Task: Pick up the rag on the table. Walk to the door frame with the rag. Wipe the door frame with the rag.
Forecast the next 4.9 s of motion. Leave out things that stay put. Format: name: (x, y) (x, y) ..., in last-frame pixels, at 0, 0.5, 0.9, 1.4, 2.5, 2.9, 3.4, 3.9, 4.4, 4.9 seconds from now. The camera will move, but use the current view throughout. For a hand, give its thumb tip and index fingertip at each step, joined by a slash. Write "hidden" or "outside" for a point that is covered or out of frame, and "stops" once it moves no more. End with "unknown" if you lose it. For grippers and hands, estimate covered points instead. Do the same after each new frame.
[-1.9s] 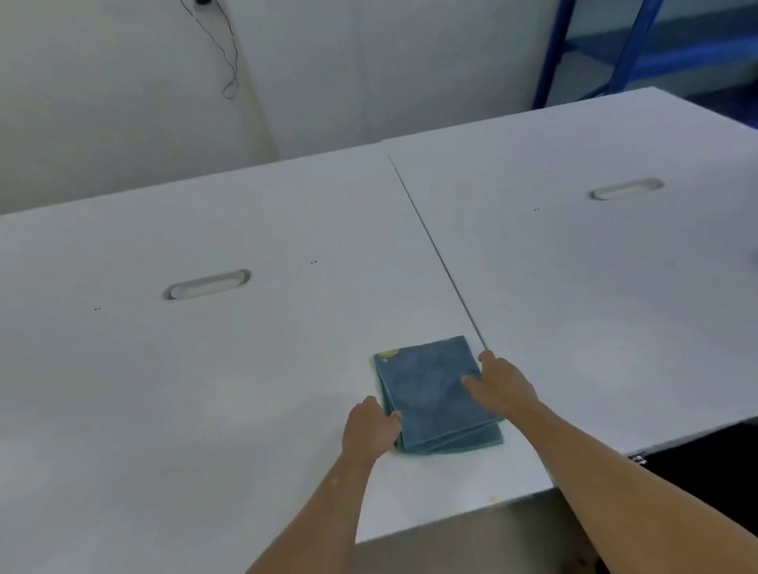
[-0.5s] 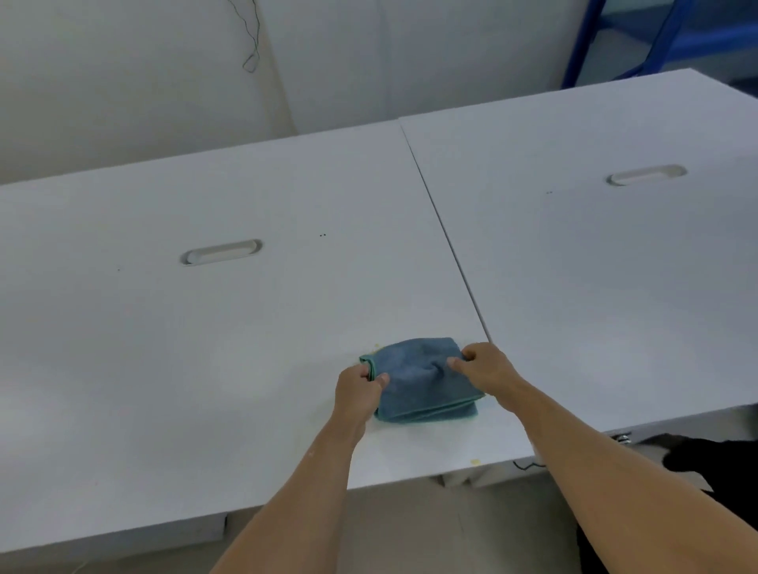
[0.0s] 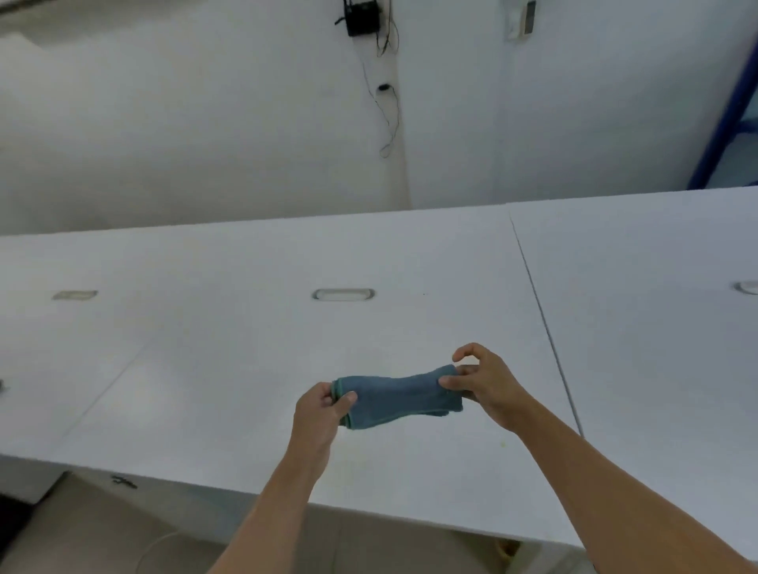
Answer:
folded blue rag: (398, 398) (1, 540) hidden hidden hidden hidden hidden hidden hidden hidden
left hand: (351, 399)/(347, 400) outside unknown
right hand: (442, 385)/(454, 366) (106, 455)/(94, 454) outside unknown

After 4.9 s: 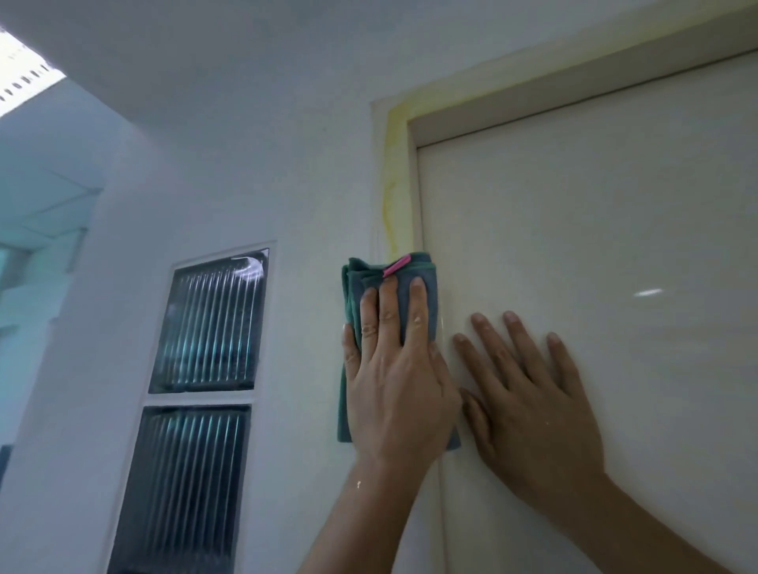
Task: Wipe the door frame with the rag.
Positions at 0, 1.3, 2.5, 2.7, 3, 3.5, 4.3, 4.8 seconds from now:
folded blue rag: (394, 349) (393, 297) (391, 268) (389, 241) (390, 227) (391, 233) (391, 169) (389, 235)
left hand: (430, 346)/(409, 281) (427, 292)/(405, 226) (427, 256)/(397, 186) (428, 236)/(393, 162) (427, 220)/(389, 150) (427, 222)/(391, 155) (420, 162)/(392, 101) (421, 222)/(379, 161)
right hand: (468, 391)/(469, 341) (455, 309)/(457, 272) (461, 295)/(467, 259) (462, 288)/(463, 251) (466, 282)/(466, 251) (463, 277)/(464, 245) (463, 275)/(463, 236) (468, 271)/(484, 227)

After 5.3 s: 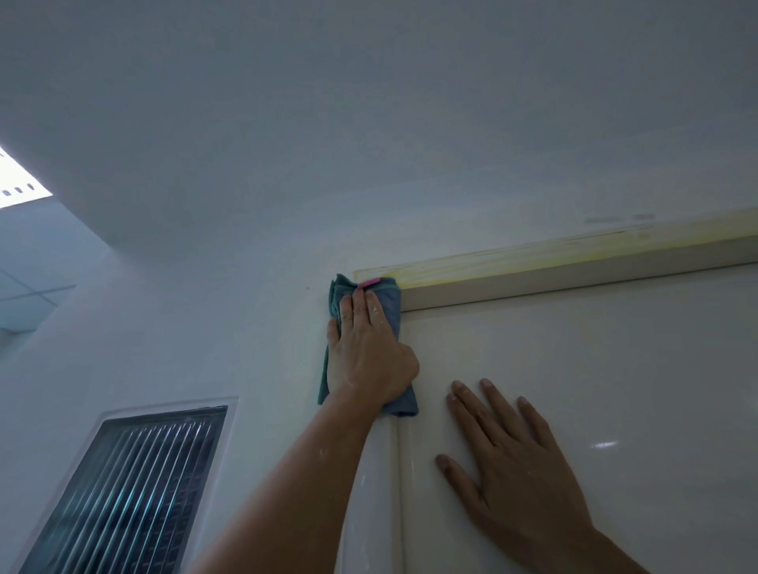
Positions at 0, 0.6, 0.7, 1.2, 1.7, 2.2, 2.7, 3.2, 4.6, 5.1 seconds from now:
folded blue rag: (367, 343) (388, 303) (388, 302) (371, 299) (381, 280) (385, 283) (443, 271) (422, 273) (507, 260) (427, 273)
left hand: (397, 339)/(365, 284) (407, 311)/(398, 255) (410, 300)/(399, 257) (401, 291)/(394, 276) (424, 289)/(423, 250) (428, 284)/(421, 250) (470, 275)/(476, 233) (454, 280)/(457, 245) (536, 270)/(545, 236) (459, 281)/(465, 246)
right hand: (444, 453)/(458, 405) (442, 454)/(455, 404) (442, 457)/(455, 403) (443, 459)/(456, 404) (443, 462)/(455, 407) (460, 423)/(452, 382) (478, 399)/(469, 354) (476, 402)/(468, 352) (544, 411)/(529, 359) (578, 408)/(561, 348)

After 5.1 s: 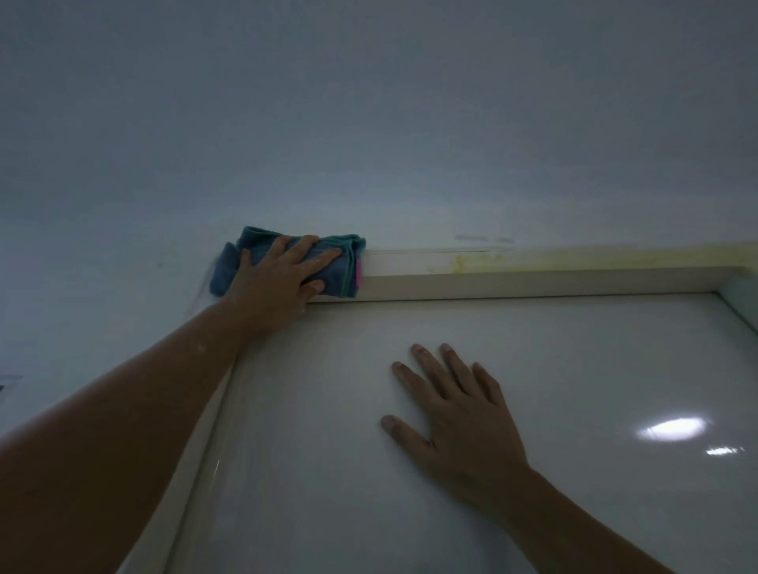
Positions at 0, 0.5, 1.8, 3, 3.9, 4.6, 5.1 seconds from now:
folded blue rag: (290, 264) (315, 266) (432, 262) (535, 259) (478, 264) (533, 261) (592, 258)
left hand: (322, 277)/(335, 242) (345, 277)/(359, 243) (453, 274)/(475, 240) (567, 268)/(577, 235) (507, 275)/(516, 240) (563, 270)/(572, 235) (623, 269)/(632, 233)
right hand: (390, 415)/(396, 353) (437, 415)/(436, 354) (510, 404)/(503, 345) (631, 427)/(613, 361) (634, 419)/(611, 354) (672, 411)/(644, 347) (684, 412)/(652, 348)

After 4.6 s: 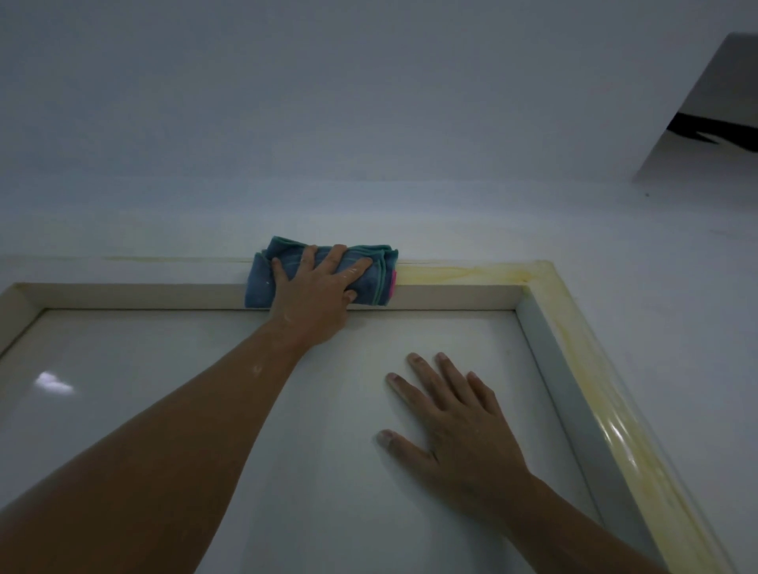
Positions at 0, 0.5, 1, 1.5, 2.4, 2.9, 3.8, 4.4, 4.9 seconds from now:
folded blue rag: (322, 273) (382, 272) (323, 272) (303, 274) (425, 273) (436, 272) (509, 271) (515, 281) (531, 274)
left hand: (351, 284)/(366, 249) (409, 285)/(422, 249) (350, 285)/(367, 250) (332, 284)/(347, 248) (453, 284)/(466, 250) (464, 284)/(477, 251) (552, 270)/(552, 265) (551, 273)/(514, 279) (557, 281)/(544, 261)
right hand: (384, 429)/(391, 363) (395, 430)/(399, 364) (402, 430)/(407, 362) (402, 430)/(408, 364) (438, 448)/(437, 377) (449, 441)/(443, 376) (639, 345)/(622, 303) (643, 345)/(624, 307) (656, 339)/(632, 304)

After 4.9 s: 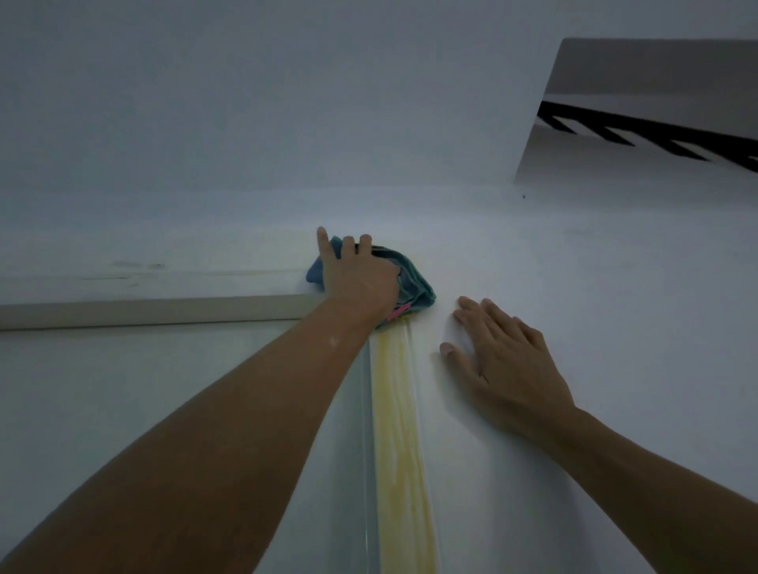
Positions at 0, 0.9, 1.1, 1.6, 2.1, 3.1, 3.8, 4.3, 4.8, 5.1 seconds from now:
folded blue rag: (372, 281) (386, 312) (388, 306) (402, 398) (385, 322) (391, 365) (398, 411) (395, 393) (399, 423) (405, 489)
left hand: (392, 287)/(390, 268) (405, 308)/(387, 265) (414, 298)/(398, 261) (443, 378)/(409, 340) (406, 300)/(392, 267) (414, 349)/(403, 305) (422, 391)/(410, 341) (419, 372)/(403, 328) (421, 408)/(405, 355) (430, 470)/(412, 404)
right hand: (449, 343)/(454, 308) (445, 351)/(451, 314) (443, 349)/(449, 312) (457, 354)/(453, 319) (462, 356)/(452, 321) (464, 383)/(456, 337) (470, 413)/(462, 360) (476, 430)/(467, 373) (497, 495)/(489, 423) (498, 538)/(490, 454)

